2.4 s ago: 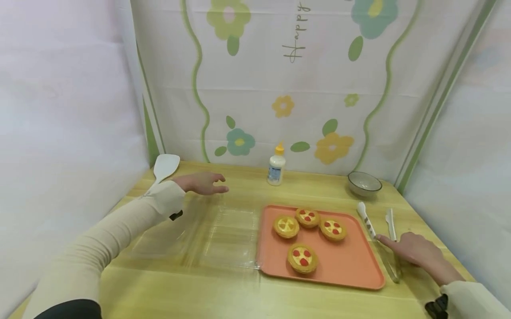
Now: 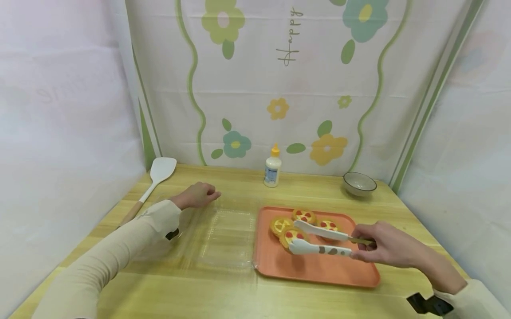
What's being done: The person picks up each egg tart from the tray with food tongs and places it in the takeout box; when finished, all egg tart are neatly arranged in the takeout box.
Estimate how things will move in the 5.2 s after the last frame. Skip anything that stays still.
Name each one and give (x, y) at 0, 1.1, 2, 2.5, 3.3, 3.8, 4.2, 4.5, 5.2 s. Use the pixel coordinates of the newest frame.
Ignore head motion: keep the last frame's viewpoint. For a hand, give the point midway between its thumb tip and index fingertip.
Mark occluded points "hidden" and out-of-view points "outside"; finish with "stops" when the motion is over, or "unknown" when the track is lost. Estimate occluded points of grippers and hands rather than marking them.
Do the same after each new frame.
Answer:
white-tipped food tongs: (337, 243) (249, 234) (250, 232) (305, 220) (314, 231) (299, 214) (278, 213) (263, 215) (250, 220)
egg tart with red topping: (295, 239) (214, 241) (214, 245) stops
egg tart with yellow topping: (281, 227) (281, 227) (281, 227) (281, 227) (281, 229) (263, 209) (244, 211) (232, 215) (220, 220)
right hand: (353, 253) (261, 237) (263, 236) (315, 228) (329, 241) (313, 224) (288, 222) (274, 223) (259, 227)

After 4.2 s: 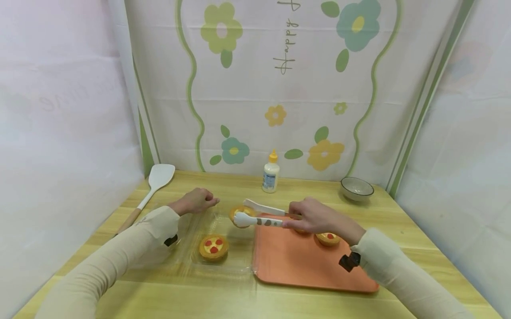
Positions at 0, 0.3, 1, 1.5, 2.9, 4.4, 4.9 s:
white-tipped food tongs: (276, 217) (262, 219) (249, 224) (249, 225) (326, 227) (272, 217) (269, 220)
egg tart with yellow topping: (243, 215) (231, 219) (220, 225) stops
egg tart with red topping: hidden hidden hidden hidden (302, 224) (247, 214) (245, 218)
right hand: (287, 226) (273, 227) (258, 231) (260, 232) (341, 238) (284, 224) (280, 227)

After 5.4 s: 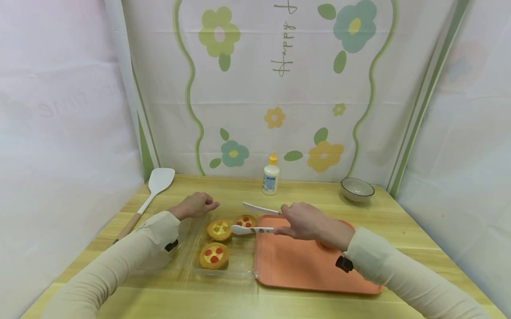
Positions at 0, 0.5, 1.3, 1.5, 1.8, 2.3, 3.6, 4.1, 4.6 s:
white-tipped food tongs: (268, 222) (281, 214) (346, 225) (353, 231) (360, 235) (364, 242) (291, 222) (270, 230) (267, 231)
egg tart with red topping: (329, 239) (329, 239) (329, 239) (329, 239) (329, 239) (330, 235) (256, 225) (243, 242) (241, 245)
right hand: (280, 230) (294, 222) (363, 232) (370, 238) (377, 244) (381, 251) (307, 225) (288, 231) (284, 232)

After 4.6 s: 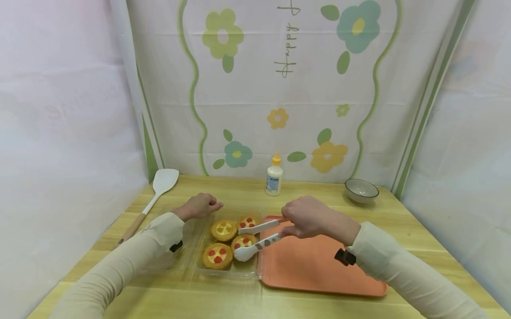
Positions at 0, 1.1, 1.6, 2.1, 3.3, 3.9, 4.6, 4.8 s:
white-tipped food tongs: (270, 232) (316, 214) (351, 219) (378, 231) (384, 244) stops
left hand: (214, 209) (215, 209) (195, 186) (167, 192) (163, 207) (155, 171) (233, 205) (241, 218)
right hand: (287, 233) (330, 228) (361, 236) (383, 246) (276, 242) (266, 248) (266, 240) (269, 218)

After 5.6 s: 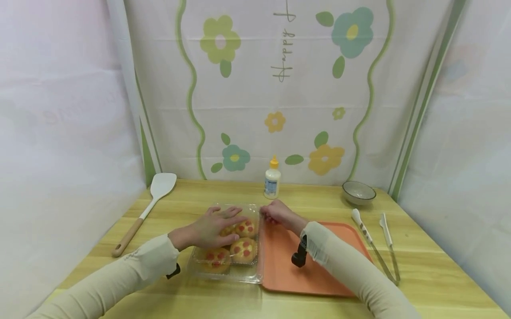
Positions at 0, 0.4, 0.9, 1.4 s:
right hand: (263, 215) (263, 217) (264, 252) unknown

